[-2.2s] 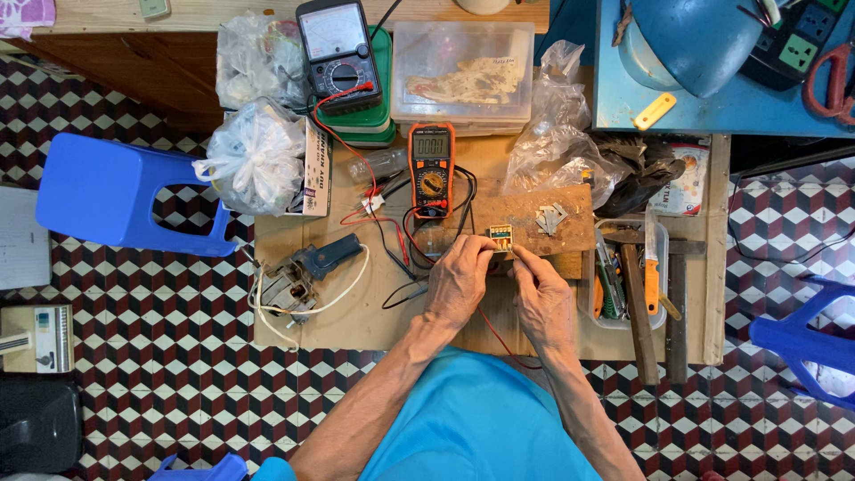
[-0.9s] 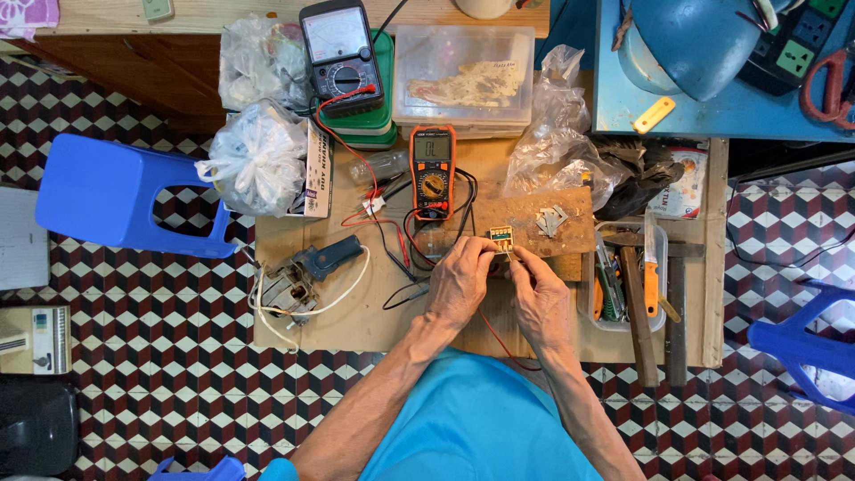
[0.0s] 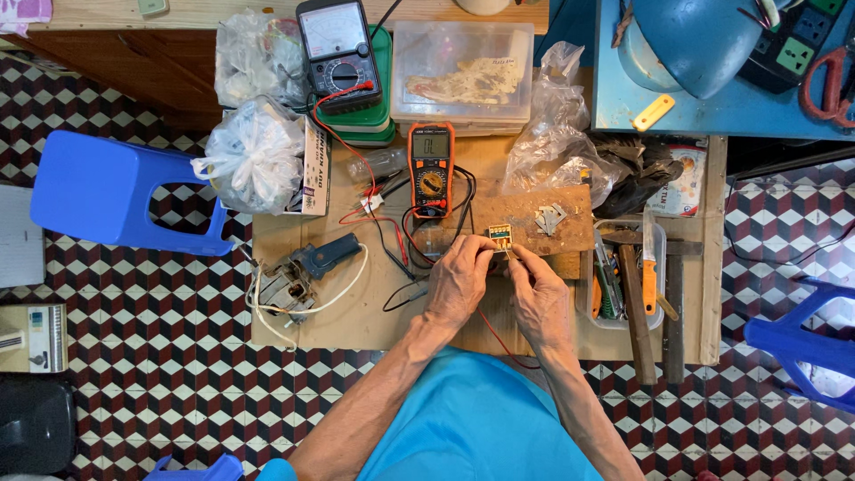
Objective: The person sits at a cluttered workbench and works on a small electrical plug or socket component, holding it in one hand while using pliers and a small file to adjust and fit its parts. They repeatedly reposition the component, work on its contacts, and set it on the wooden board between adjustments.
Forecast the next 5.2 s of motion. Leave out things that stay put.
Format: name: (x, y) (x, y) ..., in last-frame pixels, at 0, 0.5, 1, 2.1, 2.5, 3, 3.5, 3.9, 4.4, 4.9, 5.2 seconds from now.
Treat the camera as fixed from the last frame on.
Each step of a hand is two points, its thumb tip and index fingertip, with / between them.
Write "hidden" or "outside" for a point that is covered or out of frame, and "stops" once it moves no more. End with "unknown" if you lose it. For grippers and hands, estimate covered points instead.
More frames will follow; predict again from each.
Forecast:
small yellow transformer with metal core: (498, 238) (500, 237) (499, 239) (499, 237) (499, 236) (500, 238) (503, 228) (503, 233) (504, 237) (533, 220) (548, 185)
multimeter probe with black lead: (419, 294) (426, 299) (426, 304) (426, 301) (427, 302) (426, 303) (429, 290) (418, 297) (381, 237) stops
multimeter probe with red lead: (512, 257) (512, 258) (511, 258) (511, 256) (512, 256) (512, 257) (516, 246) (517, 253) (540, 304) stops
left hand: (489, 252)/(486, 245) (494, 251)/(488, 245) (492, 253)/(486, 249) (492, 249)/(486, 246) (492, 250)/(486, 246) (492, 251)/(486, 247) (495, 239)/(487, 237) (485, 247)/(484, 241) (493, 270)/(482, 228) (532, 236)/(527, 204) (549, 200)/(545, 164)
right hand: (515, 264)/(515, 246) (515, 263)/(515, 246) (514, 265)/(514, 246) (514, 261)/(515, 244) (515, 262)/(515, 245) (514, 262)/(515, 245) (518, 250)/(515, 237) (519, 260)/(517, 243) (531, 297)/(548, 273) (569, 231)/(558, 220) (567, 194)/(557, 183)

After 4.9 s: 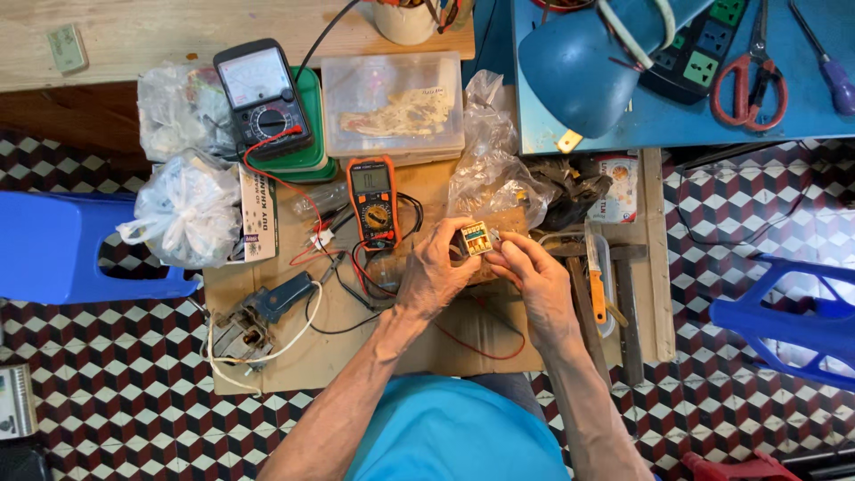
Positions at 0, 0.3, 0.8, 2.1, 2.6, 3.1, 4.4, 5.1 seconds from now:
small yellow transformer with metal core: (477, 239) (486, 205) (487, 193) (479, 207) (477, 205) (475, 209) (419, 259) (439, 255)
left hand: (477, 255)/(469, 224) (488, 220)/(479, 186) (485, 205)/(484, 170) (487, 222)/(472, 188) (489, 222)/(471, 192) (488, 223)/(471, 192) (411, 262)/(420, 254) (425, 264)/(434, 252)
right hand: (511, 247)/(503, 235) (505, 212)/(497, 200) (497, 196)/(483, 184) (506, 211)/(495, 202) (507, 207)/(494, 202) (505, 210)/(492, 206) (607, 273)/(598, 270) (543, 286)/(562, 272)

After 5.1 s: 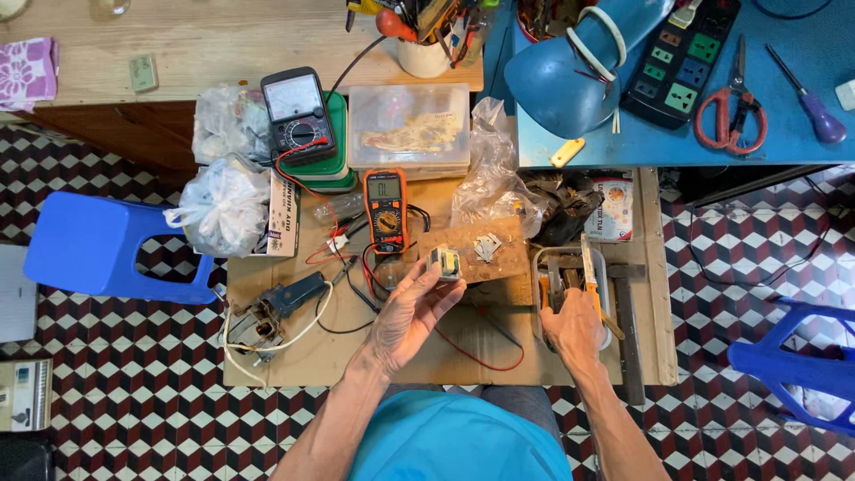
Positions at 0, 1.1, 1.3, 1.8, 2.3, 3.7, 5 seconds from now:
small file with dark green handle: hidden (524, 323) (491, 299) (480, 304) (478, 296) stops
left hand: (432, 270)/(442, 261) (433, 258)/(437, 244) (437, 267)/(434, 244) (442, 275)/(435, 247) (438, 267)/(438, 254) (421, 250)/(443, 265) (429, 237)/(450, 283)
right hand: (548, 308)/(567, 295) (507, 281)/(488, 254) (478, 297)/(468, 255) (470, 303)/(464, 259) (465, 299)/(460, 261) (468, 295)/(460, 258) (472, 286)/(462, 258)

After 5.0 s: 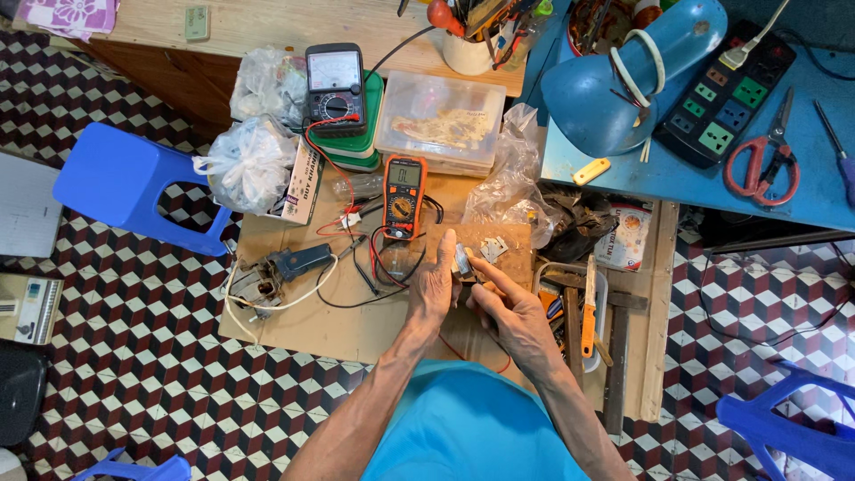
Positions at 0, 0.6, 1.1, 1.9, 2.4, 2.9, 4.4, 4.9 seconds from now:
small file with dark green handle: (489, 301) (484, 310) (481, 311) (504, 337) (495, 325) (501, 328) (505, 337) (486, 323)
left hand: (446, 236)/(458, 284) (438, 244)/(452, 288) (438, 243)/(461, 276) (443, 248)/(462, 262) (448, 254)/(463, 269) (453, 250)/(466, 256) (442, 260)/(458, 239) (444, 264)/(462, 247)
right hand: (480, 292)/(474, 262) (468, 308)/(472, 263) (468, 311)/(465, 273) (489, 306)/(482, 275) (485, 304)/(482, 270) (489, 298)/(482, 269) (497, 289)/(487, 257) (477, 308)/(470, 276)

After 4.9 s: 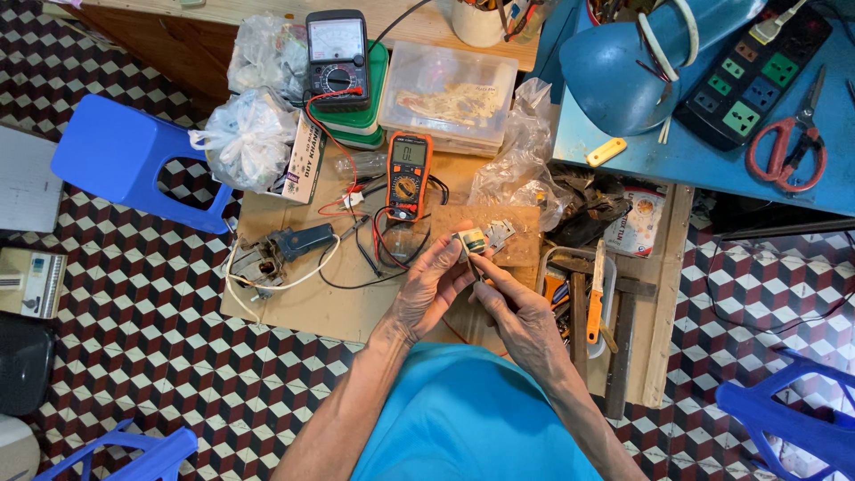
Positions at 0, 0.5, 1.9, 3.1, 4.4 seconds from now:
small file with dark green handle: (492, 307) (510, 324) (513, 325) (500, 307) (494, 304)
left hand: (449, 246)/(468, 228) (467, 242)/(469, 234) (473, 244)/(474, 238) (463, 229)/(453, 228) (462, 246)/(452, 218)
right hand: (483, 292)/(476, 258) (502, 280)/(489, 254) (510, 279)/(496, 252) (488, 253)/(477, 236) (487, 258)/(479, 240)

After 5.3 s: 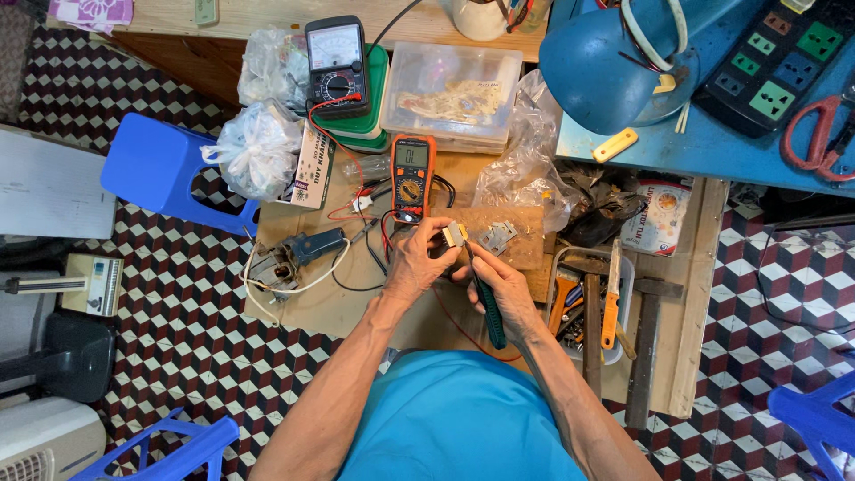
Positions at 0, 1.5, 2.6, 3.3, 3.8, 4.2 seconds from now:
right hand: (480, 260)/(470, 243) (483, 255)/(473, 243) (484, 262)/(475, 245) (483, 264)/(482, 250) (472, 247)/(473, 244) (476, 242)/(474, 242)

